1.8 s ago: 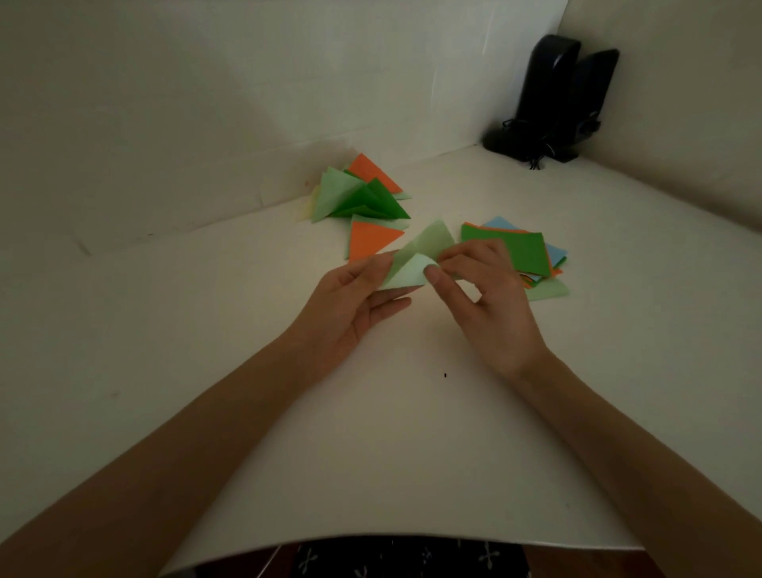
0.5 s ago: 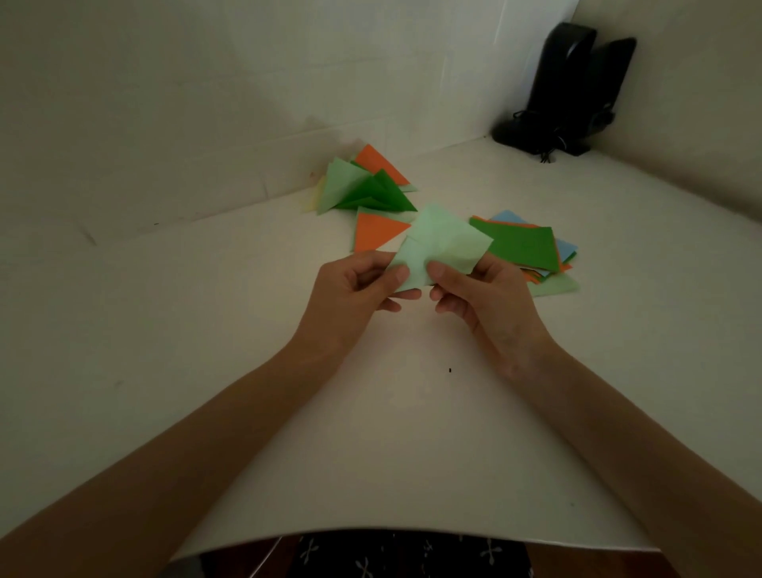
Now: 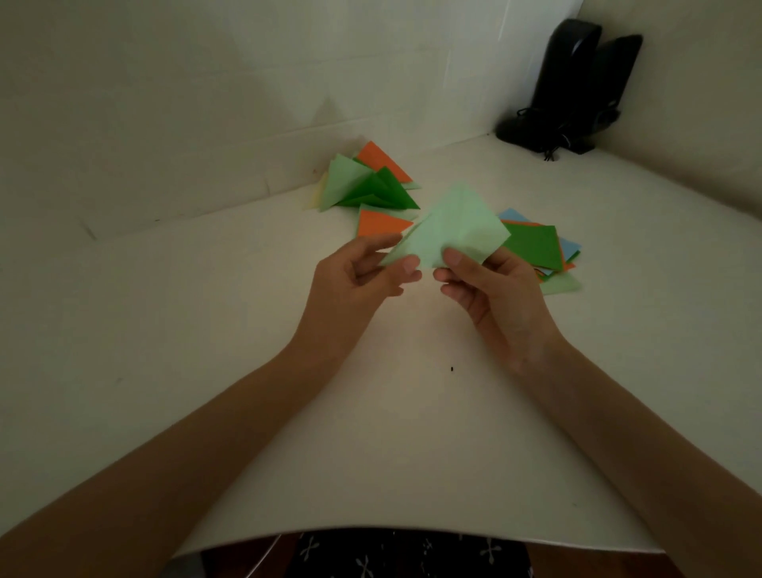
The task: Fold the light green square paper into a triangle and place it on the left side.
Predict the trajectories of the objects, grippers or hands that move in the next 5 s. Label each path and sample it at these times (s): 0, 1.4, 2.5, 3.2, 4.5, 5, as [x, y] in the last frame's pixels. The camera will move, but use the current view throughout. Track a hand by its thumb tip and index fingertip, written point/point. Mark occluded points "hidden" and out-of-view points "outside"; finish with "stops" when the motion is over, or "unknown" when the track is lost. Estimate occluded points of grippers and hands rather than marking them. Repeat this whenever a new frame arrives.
light green paper: [455, 229] [452, 226] [437, 235] [407, 242] [420, 234] [418, 238]
left hand: [413, 259]/[409, 234] [404, 256]/[410, 255] [377, 240]/[383, 251] [408, 266]/[413, 262] [418, 278]/[426, 273] [414, 282]/[425, 277]
right hand: [443, 254]/[442, 242] [425, 265]/[424, 256] [445, 271]/[465, 280] [431, 272]/[452, 237] [427, 266]/[445, 270] [428, 265]/[458, 259]

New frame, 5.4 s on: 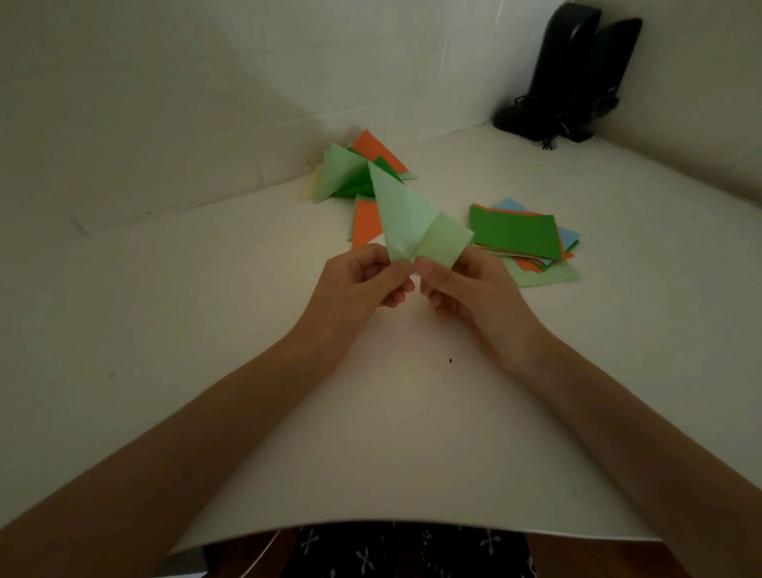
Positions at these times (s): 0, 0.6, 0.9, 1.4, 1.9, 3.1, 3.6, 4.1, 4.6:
light green paper: [417, 225] [407, 235] [420, 257] [436, 246] [443, 240] [445, 281] [418, 240] [439, 246] [416, 236]
left hand: [408, 266]/[413, 269] [387, 265]/[391, 274] [390, 279]/[378, 292] [412, 280]/[419, 298] [414, 270]/[419, 284] [406, 274]/[424, 280] [377, 244]/[397, 250] [410, 256]/[426, 268] [385, 253]/[396, 249]
right hand: [410, 265]/[420, 269] [429, 269]/[427, 226] [425, 305]/[401, 259] [422, 260]/[449, 224] [430, 250]/[440, 244] [466, 222]/[442, 245] [424, 299]/[397, 255] [427, 255]/[451, 237] [454, 275]/[423, 249]

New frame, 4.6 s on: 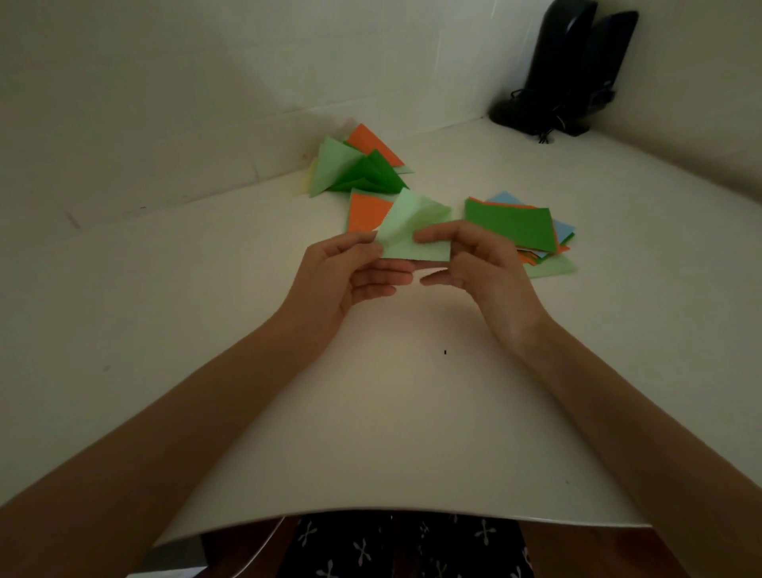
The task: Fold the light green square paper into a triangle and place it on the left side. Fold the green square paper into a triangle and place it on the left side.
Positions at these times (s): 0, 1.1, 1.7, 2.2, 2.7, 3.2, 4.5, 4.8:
light green paper: [411, 228] [424, 273] [425, 279] [418, 271] [416, 278] [373, 208] [369, 196] [369, 196]
green paper: [510, 224] [510, 224] [510, 224] [510, 224] [510, 224] [507, 219] [493, 216] [433, 211]
left hand: [380, 246]/[390, 241] [399, 275]/[380, 278] [385, 313]/[396, 308] [396, 333]/[399, 298] [395, 333]/[397, 297] [383, 254]/[362, 224] [390, 257]/[411, 269] [400, 239]/[417, 253]
right hand: [448, 267]/[417, 241] [404, 278]/[436, 250] [449, 273]/[465, 251] [393, 267]/[432, 251] [436, 263]/[474, 252] [488, 242]/[491, 233] [478, 248]/[476, 253] [450, 237]/[450, 240]

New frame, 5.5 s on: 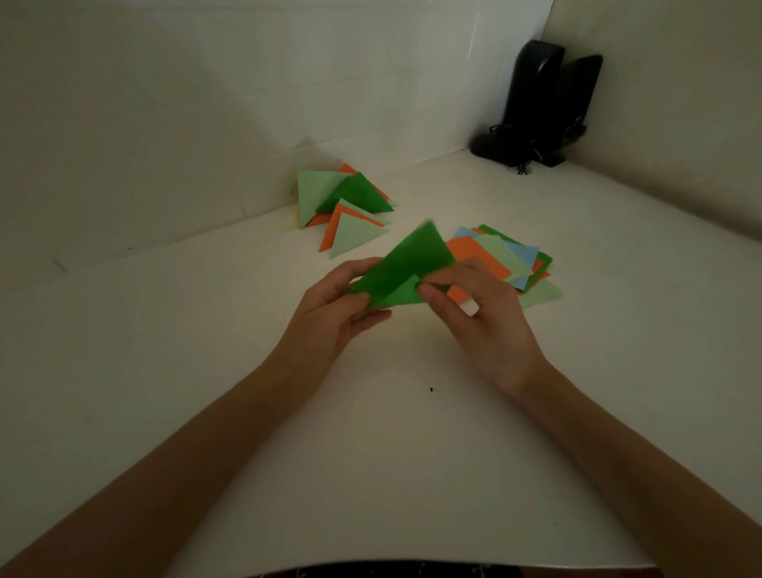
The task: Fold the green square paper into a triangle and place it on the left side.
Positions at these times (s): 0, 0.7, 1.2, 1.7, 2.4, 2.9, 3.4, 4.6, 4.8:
green paper: [405, 268] [407, 292] [424, 294] [427, 297] [418, 318] [431, 329] [427, 327] [407, 310] [408, 310]
left hand: [365, 294]/[387, 265] [394, 301]/[400, 260] [381, 288]/[392, 281] [382, 295]/[391, 288] [373, 326]/[384, 314] [369, 352]/[373, 342] [421, 345]/[414, 331] [393, 358]/[413, 353] [393, 354]/[416, 343]
right hand: [423, 283]/[416, 282] [416, 284]/[424, 266] [418, 287]/[412, 276] [420, 282]/[412, 277] [385, 321]/[437, 295] [451, 334]/[446, 296] [423, 357]/[412, 324] [428, 330]/[435, 325] [425, 329]/[435, 325]

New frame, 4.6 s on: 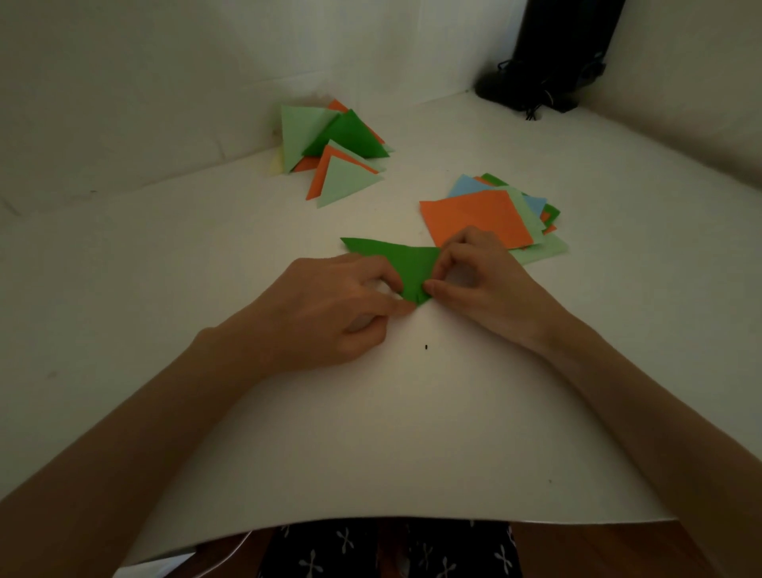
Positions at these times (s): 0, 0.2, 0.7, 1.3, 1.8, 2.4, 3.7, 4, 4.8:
green paper: [402, 262] [403, 262] [406, 262] [402, 259] [400, 253] [413, 265] [413, 267] [414, 269] [442, 265]
left hand: [387, 314]/[408, 309] [386, 310]/[412, 299] [386, 315]/[416, 306] [417, 304]/[403, 292] [407, 295]/[401, 291] [398, 283]/[378, 284] [386, 282]/[380, 265] [383, 284]/[381, 257] [395, 276]/[398, 270]
right hand: [424, 286]/[432, 281] [422, 286]/[432, 281] [419, 284]/[434, 272] [419, 288]/[411, 280] [412, 286]/[417, 282] [420, 275]/[431, 279] [447, 254]/[418, 247] [454, 256]/[423, 254] [447, 224]/[445, 233]

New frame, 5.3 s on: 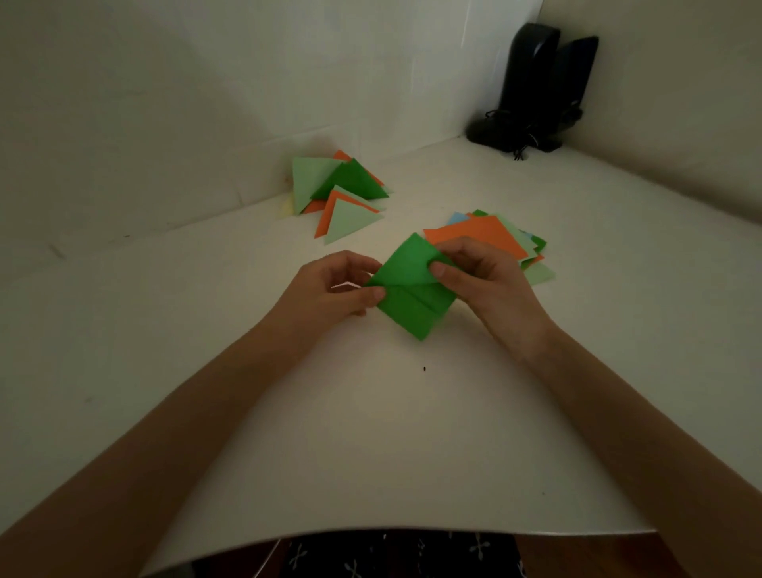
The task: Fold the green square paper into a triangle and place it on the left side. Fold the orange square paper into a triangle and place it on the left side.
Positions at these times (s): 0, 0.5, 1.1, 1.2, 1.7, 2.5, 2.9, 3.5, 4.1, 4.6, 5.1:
green paper: [416, 285] [399, 255] [403, 292] [404, 293] [424, 296] [424, 302] [416, 303] [376, 263] [351, 222] [338, 221] [338, 221]
orange paper: [475, 235] [475, 235] [475, 235] [475, 235] [475, 235] [475, 235] [475, 235] [469, 240] [435, 211] [364, 242] [385, 264]
left hand: [381, 292]/[384, 272] [371, 277]/[376, 272] [385, 287]/[392, 266] [383, 287]/[390, 267] [401, 335]/[383, 328] [402, 334]/[388, 330] [393, 336]/[385, 331] [372, 292]/[347, 276] [387, 223]/[377, 228] [359, 257]/[374, 246] [389, 272]/[388, 248]
right hand: [426, 266]/[422, 254] [413, 279]/[411, 268] [414, 283]/[423, 255] [413, 282]/[419, 262] [412, 298]/[448, 263] [474, 323]/[431, 315] [406, 287]/[434, 286] [442, 258]/[469, 237] [451, 231]/[449, 225] [382, 278]/[379, 275] [407, 251]/[408, 253]

